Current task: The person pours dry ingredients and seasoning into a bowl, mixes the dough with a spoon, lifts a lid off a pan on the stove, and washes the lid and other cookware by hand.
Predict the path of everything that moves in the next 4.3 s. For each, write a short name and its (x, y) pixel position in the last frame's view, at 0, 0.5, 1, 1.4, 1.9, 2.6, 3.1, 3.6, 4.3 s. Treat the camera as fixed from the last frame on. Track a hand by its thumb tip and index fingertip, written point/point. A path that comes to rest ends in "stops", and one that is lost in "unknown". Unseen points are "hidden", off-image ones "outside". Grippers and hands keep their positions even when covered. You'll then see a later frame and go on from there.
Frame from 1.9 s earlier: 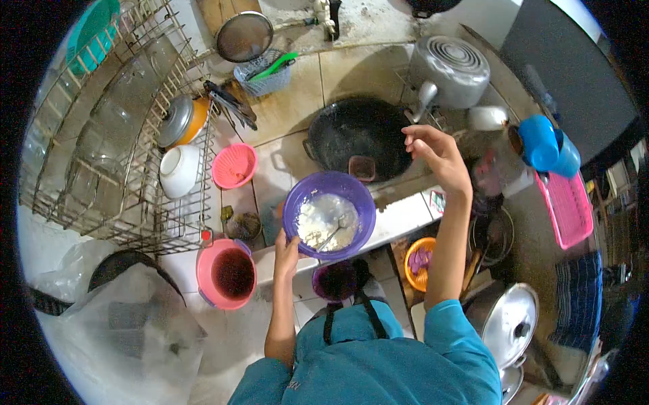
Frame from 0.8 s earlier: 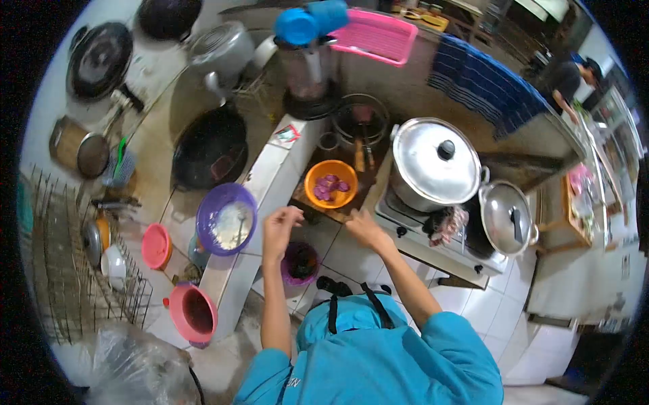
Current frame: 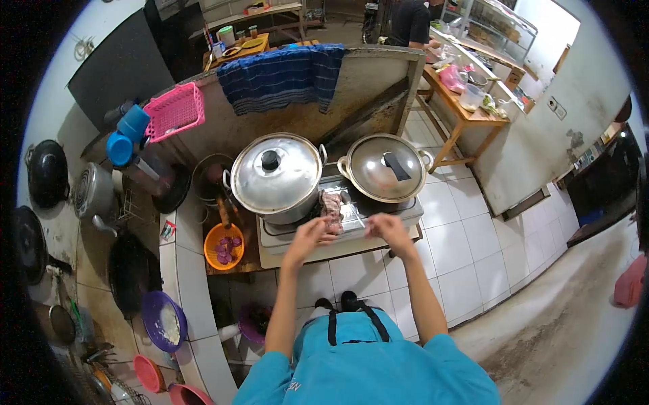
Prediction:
left hand: (330, 242)/(332, 227) (300, 229)/(319, 214) (333, 228)/(335, 221) (344, 217)/(342, 213) (336, 217)/(330, 214) (339, 218)/(331, 211) (334, 221)/(329, 214) (336, 217)/(332, 212) (368, 229)/(360, 224)
right hand: (373, 225)/(367, 223) (381, 235)/(373, 228) (397, 203)/(402, 196) (393, 178)/(404, 171) (391, 176)/(403, 171) (391, 175)/(403, 170) (391, 177)/(401, 168) (392, 175)/(404, 166) (380, 158)/(378, 154)

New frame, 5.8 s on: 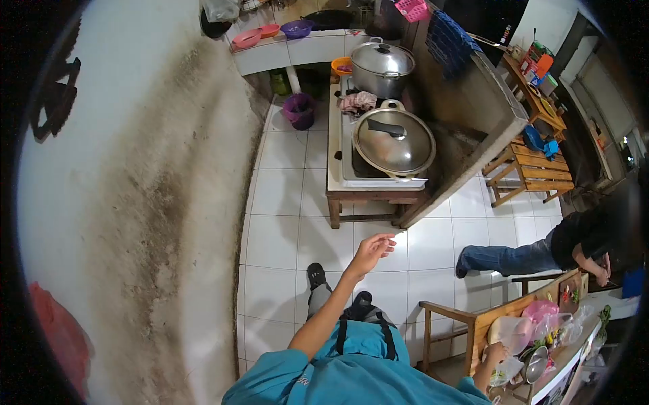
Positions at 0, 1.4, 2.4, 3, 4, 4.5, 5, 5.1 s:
clear plastic flour bag: hidden (222, 122) (271, 35) (293, 7) stops
left hand: (388, 243)/(394, 238) (222, 141)/(240, 142) (262, 42)/(273, 44) (270, 17)/(274, 19) (289, 9)/(289, 8) stops
right hand: (492, 346)/(500, 348) (227, 135)/(224, 127) (266, 47)/(272, 46) (297, 9)/(303, 11) (289, 3)/(296, 4) (294, 2)/(298, 0) stops

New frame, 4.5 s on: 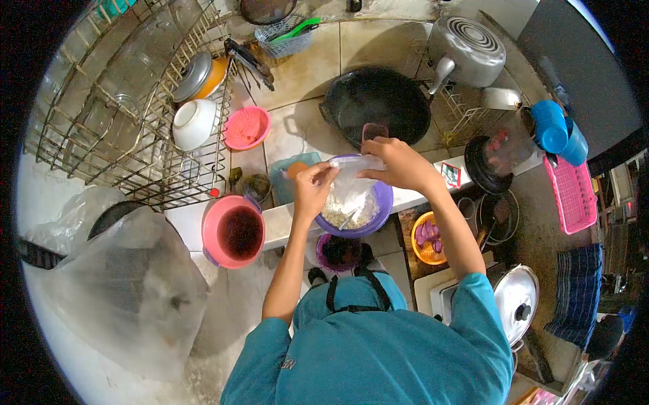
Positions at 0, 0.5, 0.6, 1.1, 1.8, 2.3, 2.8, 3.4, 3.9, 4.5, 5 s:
metal spoon: (347, 219) (347, 219) (347, 219) (347, 219) (347, 219) (347, 219) (347, 219) (347, 219) (350, 214) (363, 196) (364, 195)
clear plastic flour bag: (352, 182) (354, 179) (353, 182) (358, 182) (384, 189) (381, 267) (344, 262) (337, 250) stops
left hand: (336, 171)/(334, 167) (337, 169)/(335, 161) (334, 170)/(332, 165) (332, 169)/(334, 162) (357, 188)/(356, 167) (373, 279)/(371, 268) (343, 263)/(341, 269) (330, 272)/(334, 268) (312, 217)/(311, 212) (311, 210)/(309, 203) (313, 204)/(307, 200)
right hand: (363, 173)/(368, 154) (377, 172)/(376, 155) (379, 173)/(377, 156) (380, 168)/(377, 155) (403, 212)/(403, 182) (405, 290)/(405, 282) (369, 302)/(365, 301) (374, 253)/(374, 249) (340, 225)/(353, 219) (361, 221)/(362, 219) (372, 189)/(377, 187)

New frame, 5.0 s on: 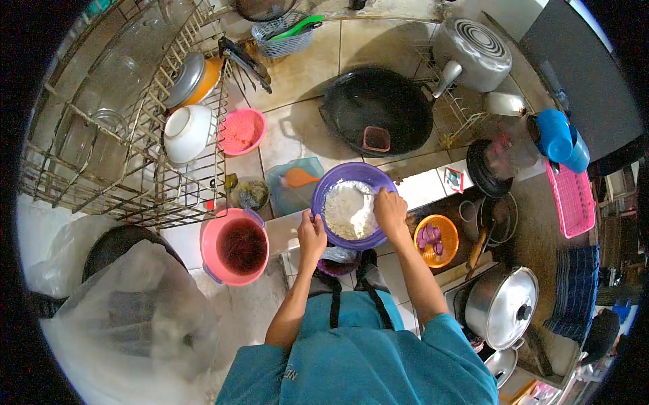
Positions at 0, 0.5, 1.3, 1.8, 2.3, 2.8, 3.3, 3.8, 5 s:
metal spoon: (371, 205) (360, 213) (366, 199) (378, 196) (365, 218) (351, 204) (350, 213) (363, 205) (357, 222)
left hand: (319, 216)/(312, 211) (316, 205)/(314, 206) stops
right hand: (379, 199)/(384, 196) (380, 218)/(383, 219) (376, 207)/(377, 206) (385, 202)/(383, 195) (385, 227)/(383, 222) (367, 214)/(361, 208) (368, 219)/(366, 218) (380, 205)/(378, 203) (372, 226)/(370, 222)

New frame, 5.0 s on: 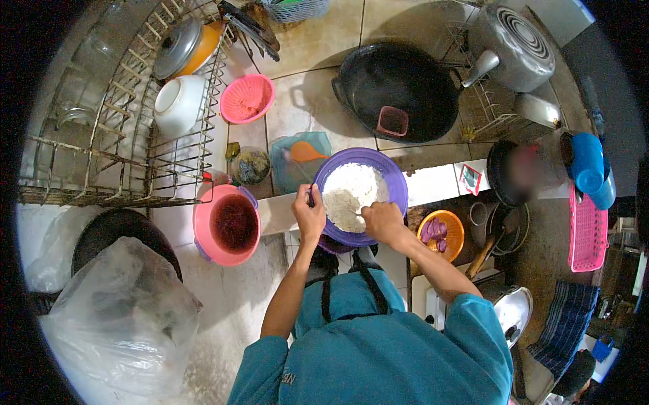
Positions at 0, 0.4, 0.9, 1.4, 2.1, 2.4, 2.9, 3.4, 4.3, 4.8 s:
metal spoon: (357, 214) (355, 182) (376, 215) (366, 189) (354, 203) (380, 210) (370, 185) (356, 185) (356, 212) (368, 216)
right hand: (373, 221)/(372, 216) (366, 194)/(365, 192) (387, 219)/(388, 217) (379, 194)/(380, 195) (363, 203)/(363, 203) (389, 215)/(388, 215) (381, 192)/(381, 194) (366, 190)/(366, 192) (364, 220)/(363, 222) (375, 226)/(376, 226)

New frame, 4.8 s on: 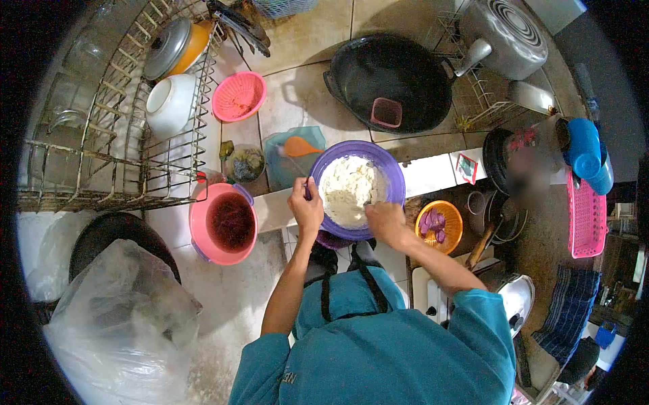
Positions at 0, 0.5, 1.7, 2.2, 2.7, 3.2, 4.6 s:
metal spoon: (365, 209) (369, 201) (353, 206) (358, 189) (368, 178) (346, 199) (340, 186)
right hand: (373, 217)/(374, 218) (379, 179)/(378, 180) (363, 213)/(364, 212) (368, 197)/(367, 197) (378, 187)/(379, 190) (358, 210)/(357, 208) (353, 194)/(350, 193)

